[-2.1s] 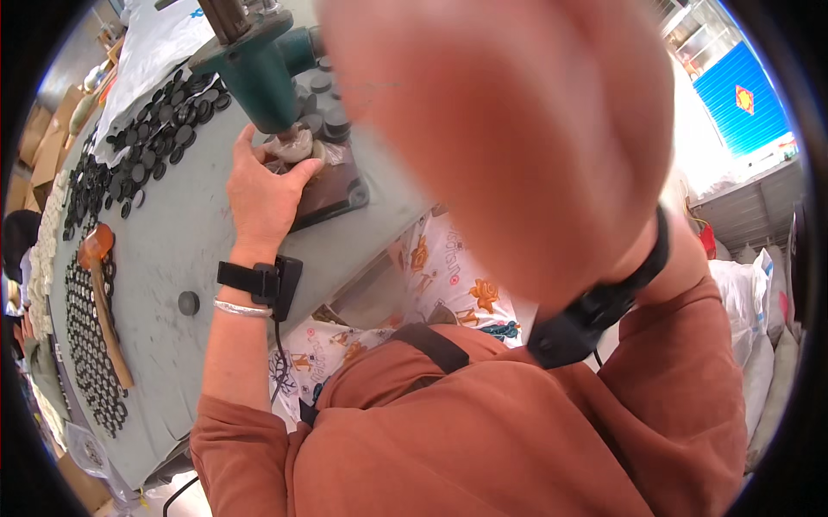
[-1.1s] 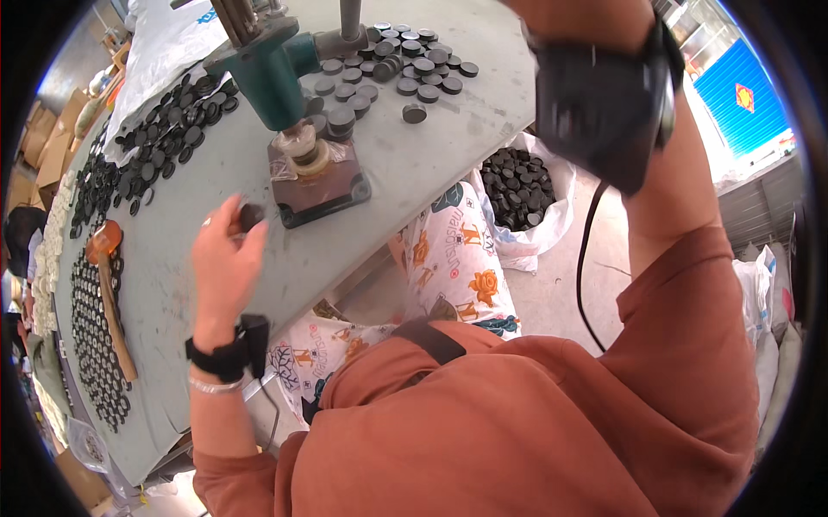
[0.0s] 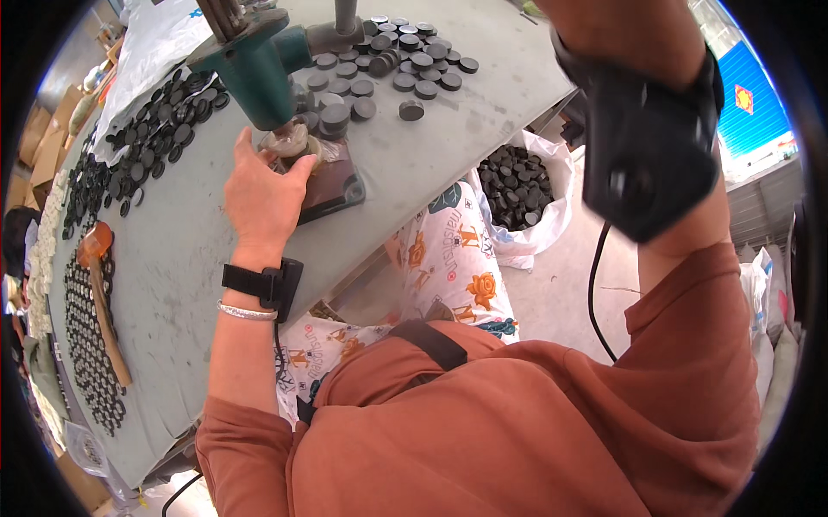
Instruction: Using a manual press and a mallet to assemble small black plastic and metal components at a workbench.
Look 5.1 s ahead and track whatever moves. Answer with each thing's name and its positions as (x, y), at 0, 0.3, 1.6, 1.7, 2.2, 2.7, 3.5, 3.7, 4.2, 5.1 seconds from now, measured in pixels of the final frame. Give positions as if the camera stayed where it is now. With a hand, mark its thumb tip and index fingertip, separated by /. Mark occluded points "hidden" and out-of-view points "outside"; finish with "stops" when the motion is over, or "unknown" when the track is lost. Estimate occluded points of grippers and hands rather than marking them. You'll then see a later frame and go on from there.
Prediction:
press lever with red knob: (345, 10) (340, 55) outside outside hidden hidden hidden outside stops
black plastic disc: (279, 164) (267, 172) (277, 156) (277, 153) (265, 162) (267, 170) (260, 182) (265, 192) (284, 195) (360, 177)
left hand: (307, 156)/(252, 130) (311, 163)/(241, 138) (312, 157)/(284, 129) (304, 155)/(276, 131) (220, 210)/(253, 186) (239, 219)/(251, 183) (233, 221)/(264, 191) (227, 225)/(259, 202) (240, 225)/(274, 205) (326, 190)/(346, 186)
right hand: outside (365, 101)/(360, 86) unknown

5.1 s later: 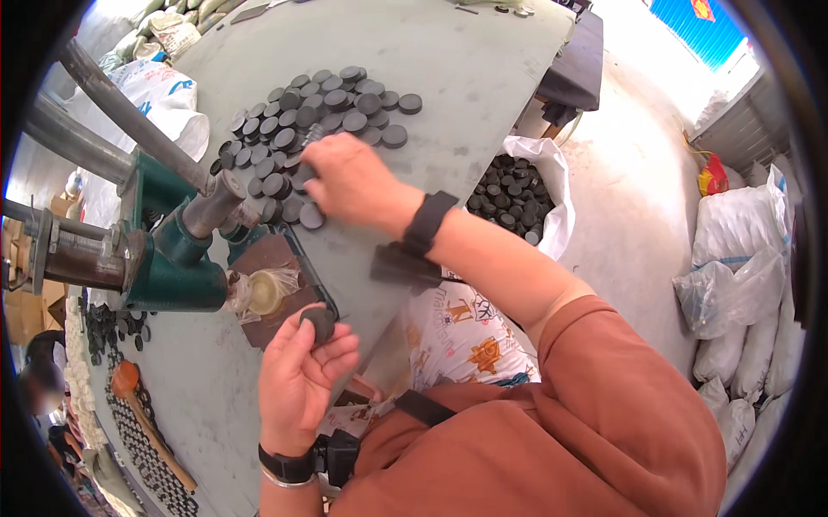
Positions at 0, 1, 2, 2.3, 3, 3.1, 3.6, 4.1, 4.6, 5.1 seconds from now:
black plastic disc: (317, 323) (350, 170) (337, 158) (338, 150) hidden hidden hidden hidden hidden hidden
left hand: (298, 323)/(317, 307) (328, 240)/(341, 236) (360, 357)/(366, 342) (361, 356)/(365, 341) (360, 355)/(363, 340) (360, 356)/(363, 341) (348, 366)/(352, 350) (396, 408)/(383, 383) stops
right hand: (311, 184)/(309, 163) (368, 192)/(367, 160) (349, 145)/(332, 158) (353, 134)/(333, 153) (294, 213)/(274, 209) (295, 194)/(278, 193) (242, 184)/(228, 175) (252, 181)/(255, 182) (209, 183)/(209, 180) (171, 181)/(181, 169)

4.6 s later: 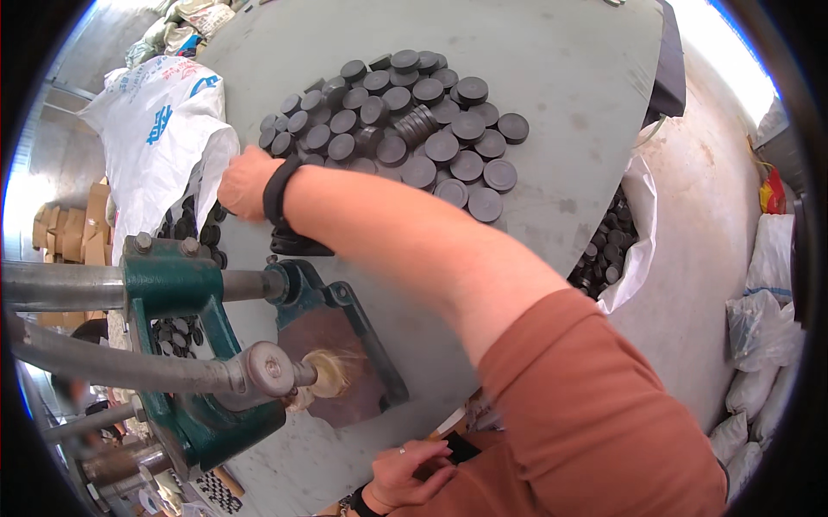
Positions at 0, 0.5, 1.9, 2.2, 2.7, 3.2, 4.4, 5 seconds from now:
left hand: (454, 467)/(446, 445) (449, 465)/(445, 446) (227, 349)/(232, 349) (219, 264)/(212, 243) (214, 250)/(208, 240) (223, 232)/(218, 211) (261, 184)/(257, 163) (226, 239)/(219, 218)
right hand: (245, 204)/(246, 199) (199, 208)/(210, 188) (433, 308)/(429, 301) (468, 332)/(453, 329) (473, 332)/(457, 327) (470, 337)/(453, 330) (471, 337)/(455, 332) (474, 334)/(460, 325)

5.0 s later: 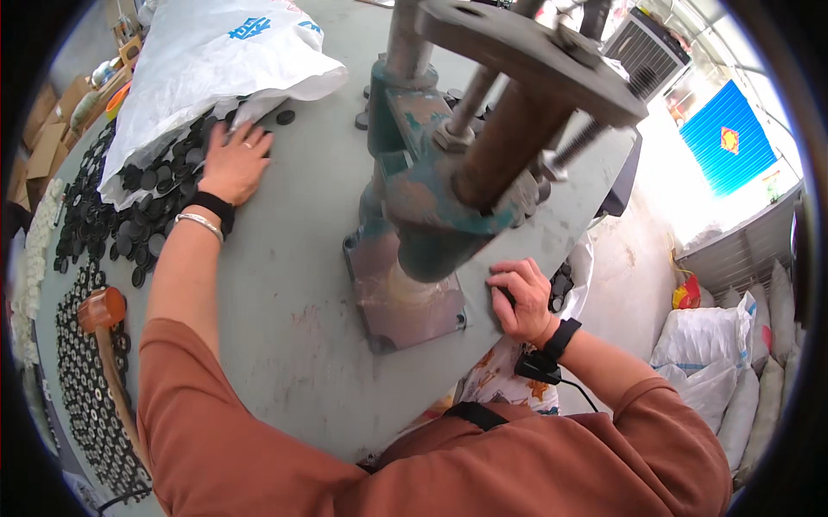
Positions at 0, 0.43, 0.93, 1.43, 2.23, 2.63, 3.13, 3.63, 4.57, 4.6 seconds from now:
green manual press: (433, 194) (433, 194) (433, 194) (433, 194) (433, 194) (433, 194) (433, 194) (408, 189) (391, 135) (391, 134)
left hand: (260, 161)/(261, 139) (165, 191)/(177, 179) unknown
right hand: (500, 293)/(494, 282) (512, 289)/(511, 274) (724, 480)/(748, 436) unknown

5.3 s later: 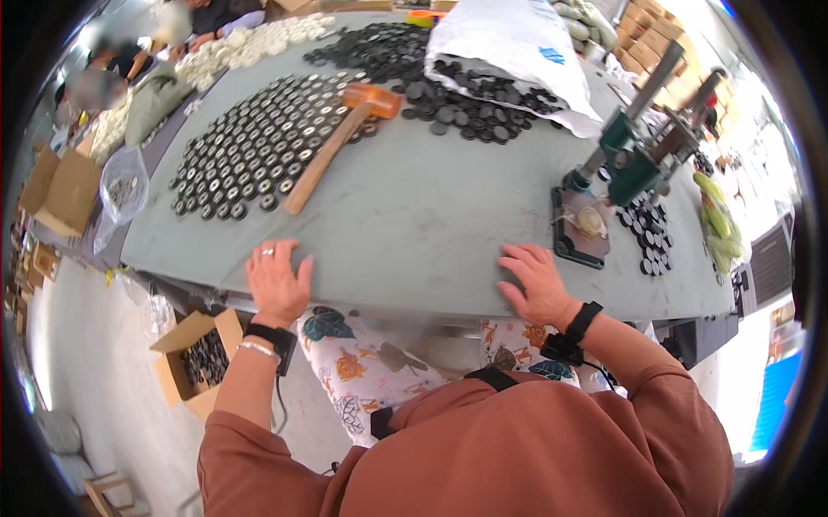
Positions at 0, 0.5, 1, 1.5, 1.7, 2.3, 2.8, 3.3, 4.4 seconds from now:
orange mallet with wooden handle: (336, 140) (336, 140) (336, 140) (336, 140) (336, 140) (347, 130) (309, 56) (325, 77) (423, 106)
left hand: (307, 260)/(296, 246) (315, 262)/(306, 242) (315, 272)/(306, 250) (318, 297)/(309, 268) (303, 275)/(291, 246) (312, 207)/(305, 196) (242, 155)/(246, 150) (262, 172)/(263, 170) (334, 237)/(332, 229)
right hand: (504, 290)/(503, 264) (503, 285)/(498, 254) (495, 288)/(488, 253) (502, 313)/(491, 273) (497, 309)/(489, 271) (485, 304)/(479, 269) (404, 134)/(405, 109) (423, 106)/(424, 95) (415, 108)/(434, 96)

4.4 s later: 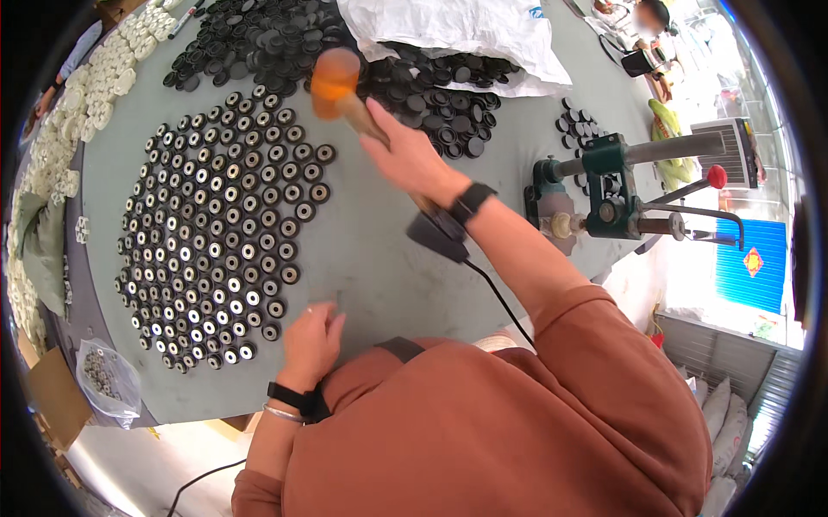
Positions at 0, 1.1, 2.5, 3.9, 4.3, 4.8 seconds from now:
orange mallet with wooden handle: (369, 127) (363, 180) (312, 89) (329, 145) (395, 186) (416, 251)
black cap with metal insert: (318, 193) (318, 193) (318, 193) (318, 193) (411, 241) (421, 222)
black cap with metal insert: hidden (306, 212) (306, 212) (306, 212) (374, 219) (389, 254)
black cap with metal insert: hidden hidden (308, 174) (338, 167) (428, 182) (428, 191)
black cap with metal insert: hidden hidden (313, 181) (313, 181) (400, 208) (406, 208)
left hand: (343, 322)/(334, 311) (322, 360)/(317, 357) (327, 361)/(321, 359) (362, 229)/(335, 183) (404, 277)/(396, 232) (356, 323)/(355, 298)
right hand: (366, 146)/(379, 105) (375, 228)/(368, 173) (306, 126)/(312, 78) (350, 175)/(342, 158) (413, 225)/(407, 203) (428, 275)/(421, 232)

